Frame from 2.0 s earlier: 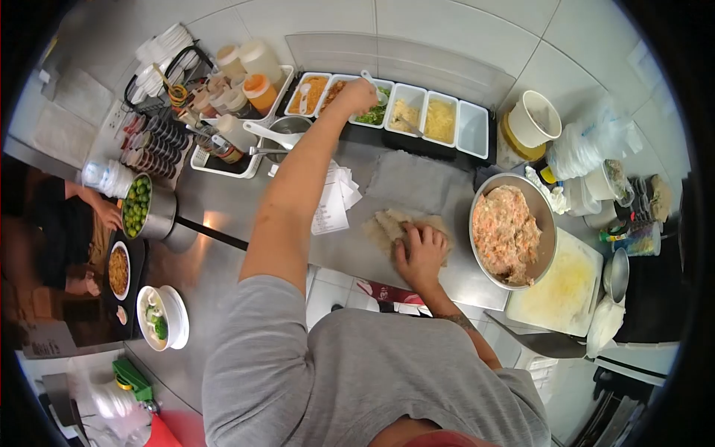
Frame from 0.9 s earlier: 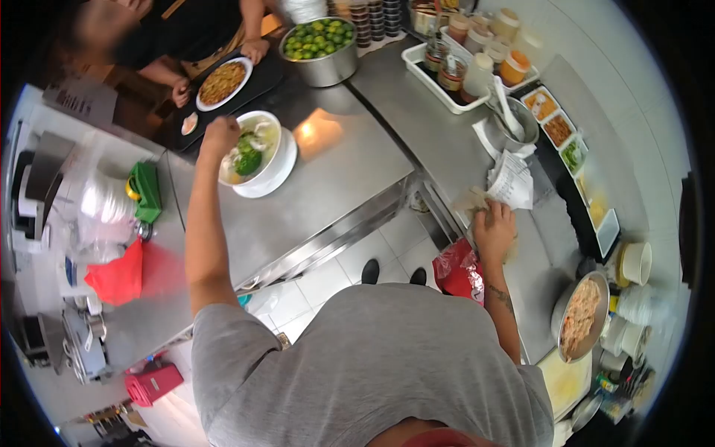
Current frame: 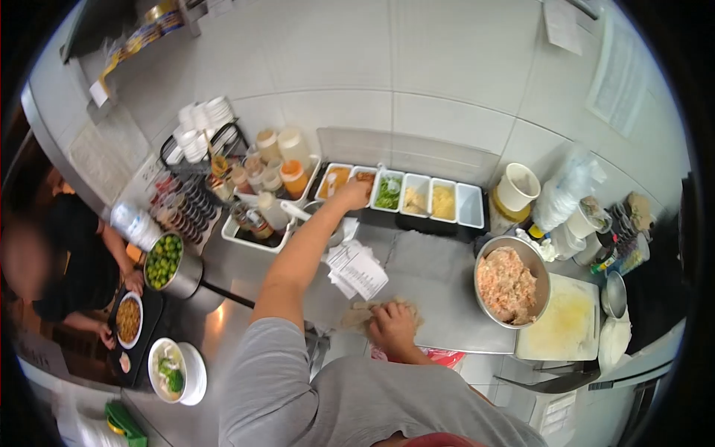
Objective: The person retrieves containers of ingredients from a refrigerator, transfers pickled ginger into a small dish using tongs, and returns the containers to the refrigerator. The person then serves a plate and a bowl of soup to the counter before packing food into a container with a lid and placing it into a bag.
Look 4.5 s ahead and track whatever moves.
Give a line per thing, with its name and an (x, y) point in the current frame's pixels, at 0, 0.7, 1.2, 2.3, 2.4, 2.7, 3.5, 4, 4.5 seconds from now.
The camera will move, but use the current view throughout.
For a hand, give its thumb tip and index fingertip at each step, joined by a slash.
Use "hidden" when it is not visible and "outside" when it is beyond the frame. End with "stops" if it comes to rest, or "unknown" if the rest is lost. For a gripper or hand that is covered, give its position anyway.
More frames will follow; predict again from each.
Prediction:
beige wiping cloth: (374, 316) (379, 317) (377, 315) (372, 316) (370, 314) (371, 313) (367, 306) (375, 337) (301, 400)
left hand: (365, 197)/(365, 190) (363, 196)/(365, 192) (363, 187)/(365, 187) (326, 166)/(328, 162) (291, 185)/(291, 179) (189, 251)/(191, 243) (143, 359)/(143, 358) (152, 371)/(151, 363) (297, 403)/(294, 389)
right hand: (376, 321)/(376, 310) (376, 321)/(377, 311) (373, 322)/(376, 311) (375, 321)/(376, 311) (375, 321)/(377, 310) (375, 321)/(376, 307) (373, 317)/(374, 305) (383, 344)/(381, 338) (316, 414)/(302, 395)

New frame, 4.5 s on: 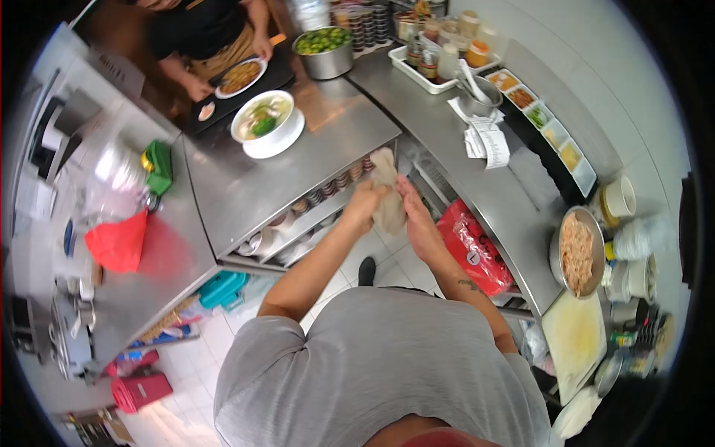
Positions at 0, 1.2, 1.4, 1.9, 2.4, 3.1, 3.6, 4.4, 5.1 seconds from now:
beige wiping cloth: (387, 192) (346, 171) (357, 111) (376, 122) (376, 122) (376, 122) (376, 122) (376, 122) (368, 117)
white order ticket: hidden hidden hidden hidden outside (578, 97) (563, 162) (508, 94) (486, 133)
left hand: (389, 185)/(390, 178) (336, 156)/(336, 145) (358, 116)/(359, 102) outside outside (579, 17)/(580, 15) unknown
right hand: (410, 195)/(401, 179) (497, 124)/(511, 113) (515, 119)/(525, 110) (526, 154)/(526, 152) (562, 157)/(559, 157) (580, 116)/(581, 117) (563, 174)/(565, 175) (512, 113)/(523, 95) (490, 139)/(495, 132)

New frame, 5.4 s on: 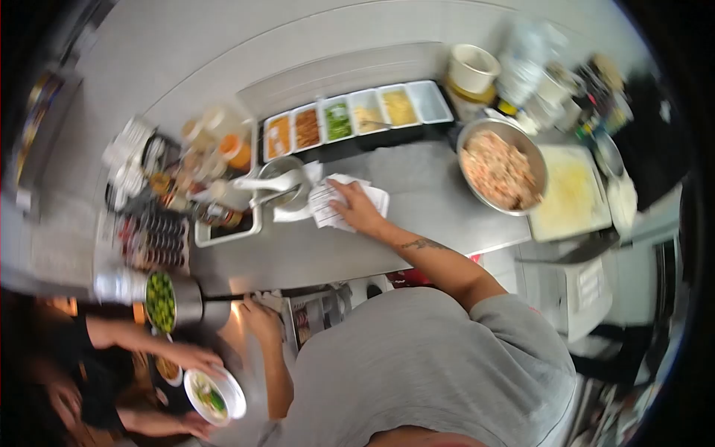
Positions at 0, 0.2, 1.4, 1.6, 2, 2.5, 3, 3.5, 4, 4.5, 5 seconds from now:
beige wiping cloth: (266, 306) (325, 281) (462, 233) stops
green juice can: hidden hidden (601, 131) (601, 131) (595, 122) (613, 134) (594, 184) (649, 202) hidden hidden hidden
white order ticket: (327, 203) (334, 199) (382, 202) stops
left hand: (262, 305)/(254, 295) (307, 273)/(305, 266) (552, 239)/(554, 230) (575, 241)/(579, 231) (590, 240)/(590, 231) (599, 202)/(595, 180) (599, 202)/(589, 186) (644, 217)/(650, 185) unknown
right hand: (333, 205)/(331, 183) (347, 211)/(351, 186) (577, 265)/(575, 258) (595, 226)/(594, 218) (591, 125)/(603, 114) (608, 136)/(614, 122) (617, 193)/(616, 162) (574, 176)/(572, 172) (577, 175)/(575, 174) (580, 175)/(578, 174) (586, 173)/(582, 173)

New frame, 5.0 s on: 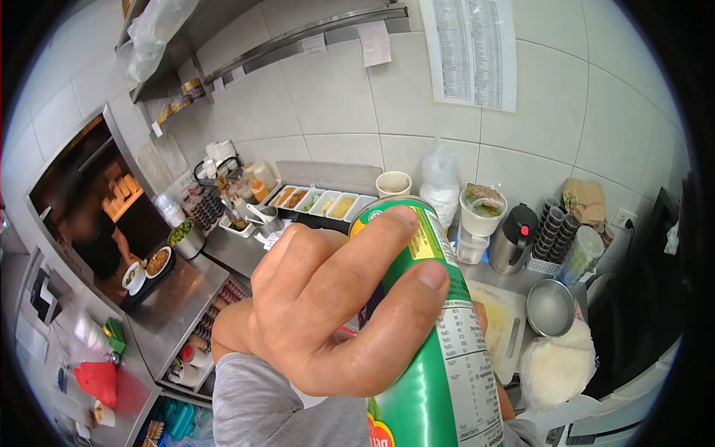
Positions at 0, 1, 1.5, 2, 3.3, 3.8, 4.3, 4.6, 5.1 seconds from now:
green juice can: (427, 330) (422, 328) (419, 335) (426, 355) (338, 271) (360, 276) (394, 372) (382, 374) (404, 424)
left hand: (417, 283)/(424, 273) (413, 277)/(422, 280) (408, 285)/(416, 283) (413, 300)/(429, 310) (359, 292)/(339, 271) (368, 302)/(350, 268) (395, 332)/(374, 301) (381, 320)/(359, 319) (378, 317)/(388, 408)

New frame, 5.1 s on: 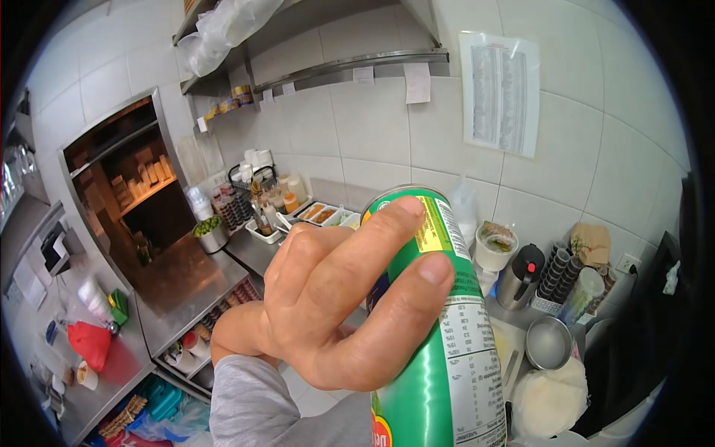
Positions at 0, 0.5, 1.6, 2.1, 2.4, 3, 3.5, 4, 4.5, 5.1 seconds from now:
green juice can: (433, 324) (479, 361) (426, 313) (276, 385) (172, 402) (149, 366) (437, 384) outside hidden hidden
left hand: (422, 246)/(438, 254) (474, 295)/(498, 283) (418, 331)/(429, 302) (303, 364)/(286, 329) (206, 378)/(148, 360) (183, 332)/(106, 312) (417, 402)/(436, 386) outside unknown
right hand: (471, 333)/(470, 333) (471, 333)/(471, 333) outside outside outside (430, 434)/(429, 440) outside outside unknown

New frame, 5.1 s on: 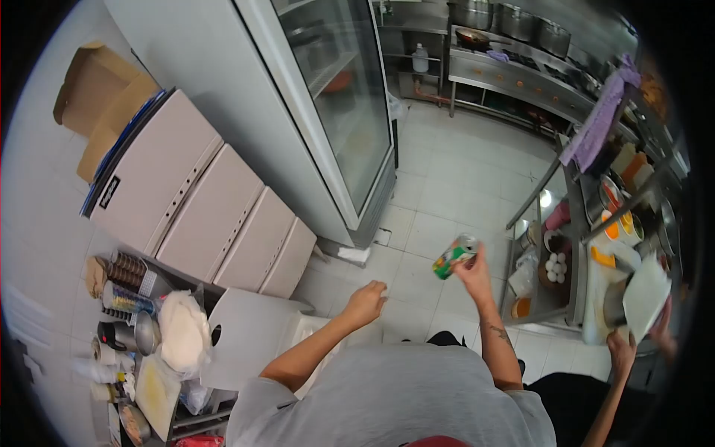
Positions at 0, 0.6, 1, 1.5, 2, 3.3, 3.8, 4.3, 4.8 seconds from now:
green juice can: (456, 257) (471, 71) hidden hidden hidden hidden hidden hidden hidden
left hand: (384, 300)/(385, 287) (393, 255)/(392, 247) (384, 292)/(379, 289) (429, 396)/(426, 395) outside unknown
right hand: (454, 260)/(465, 246) (466, 70)/(485, 70) (395, 101)/(396, 101) (377, 292)/(376, 296) (344, 390)/(346, 385) outside unknown

